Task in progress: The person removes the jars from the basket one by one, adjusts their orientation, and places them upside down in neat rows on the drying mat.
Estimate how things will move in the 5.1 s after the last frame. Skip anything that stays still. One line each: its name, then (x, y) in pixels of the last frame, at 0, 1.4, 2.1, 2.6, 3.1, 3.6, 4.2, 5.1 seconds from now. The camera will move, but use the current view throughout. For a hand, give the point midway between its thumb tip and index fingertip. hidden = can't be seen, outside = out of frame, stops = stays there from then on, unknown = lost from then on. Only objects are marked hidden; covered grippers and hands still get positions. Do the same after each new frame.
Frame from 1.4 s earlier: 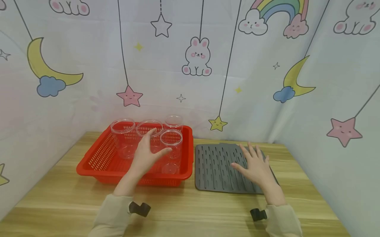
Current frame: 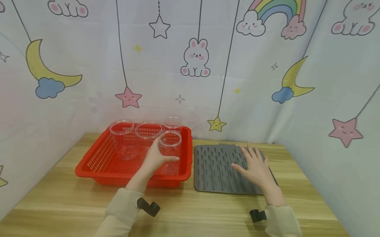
tall narrow clear jar: (170, 155) (180, 143) (199, 151) (208, 153) (210, 154) (218, 146) (227, 137) (219, 140)
left hand: (168, 144) (187, 138) (213, 147) (221, 152) (222, 152) (218, 144) (193, 131) (193, 130)

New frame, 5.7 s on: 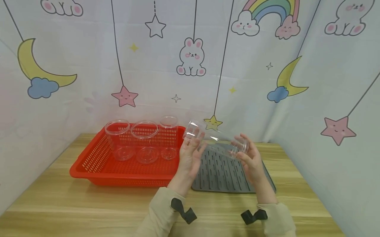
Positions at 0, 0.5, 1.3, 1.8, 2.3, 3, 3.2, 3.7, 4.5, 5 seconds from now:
tall narrow clear jar: (216, 139) (225, 136) (237, 131) (243, 138) (247, 140) (248, 144) (249, 145) (253, 145) (255, 145) (256, 144)
left hand: (192, 132) (199, 127) (225, 123) (232, 127) (240, 130) (244, 135) (245, 134) (250, 133) stops
right hand: (234, 142) (251, 139) (267, 160) (266, 166) stops

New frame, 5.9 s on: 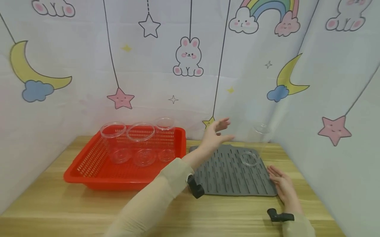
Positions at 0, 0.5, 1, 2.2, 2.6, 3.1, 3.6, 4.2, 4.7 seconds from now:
medium-width clear jar: (117, 143) (117, 143) (117, 143) (117, 143) (117, 141) (113, 138) (105, 127) (111, 115) (133, 121)
left hand: (228, 126) (176, 120) (123, 118) unknown
right hand: (265, 168) (265, 169) (265, 169) (265, 169) (265, 169) (265, 169) (266, 169) (270, 155) (260, 140)

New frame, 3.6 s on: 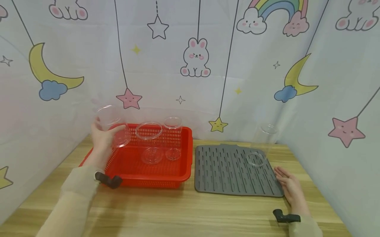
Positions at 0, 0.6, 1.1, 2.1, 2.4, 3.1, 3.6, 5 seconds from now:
medium-width clear jar: (115, 126) (121, 115) (142, 121) (188, 149) (193, 152) (203, 147) (205, 143) (204, 141)
left hand: (109, 120) (119, 110) (150, 118) (200, 149) (203, 153) (189, 140) (173, 133) (185, 132)
right hand: (272, 169) (277, 156) (268, 141) (213, 152) (212, 153) (220, 149) stops

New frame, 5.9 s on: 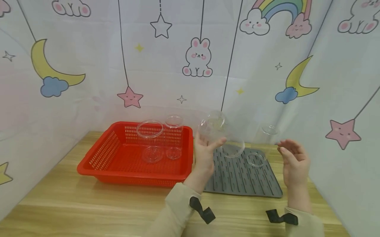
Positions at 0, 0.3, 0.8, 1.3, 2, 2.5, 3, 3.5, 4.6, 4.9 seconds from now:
medium-width clear jar: (222, 134) (229, 136) (232, 140) (236, 146) stops
left hand: (211, 128) (220, 130) (226, 134) (231, 139) (233, 139) (235, 137) (235, 137) (235, 137) (226, 127) (214, 120)
right hand: (277, 144) (283, 151) (277, 164) (273, 169) stops

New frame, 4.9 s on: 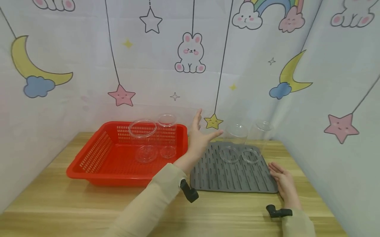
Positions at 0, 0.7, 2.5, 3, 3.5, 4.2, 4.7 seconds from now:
wide clear jar: (144, 141) (144, 141) (145, 139) (139, 135) (131, 126) (135, 122) (160, 131)
left hand: (208, 118) (156, 109) (141, 132) (138, 125) (127, 117) (145, 118) (176, 131)
right hand: (267, 165) (265, 166) (265, 166) (265, 166) (266, 162) (283, 141) (249, 135)

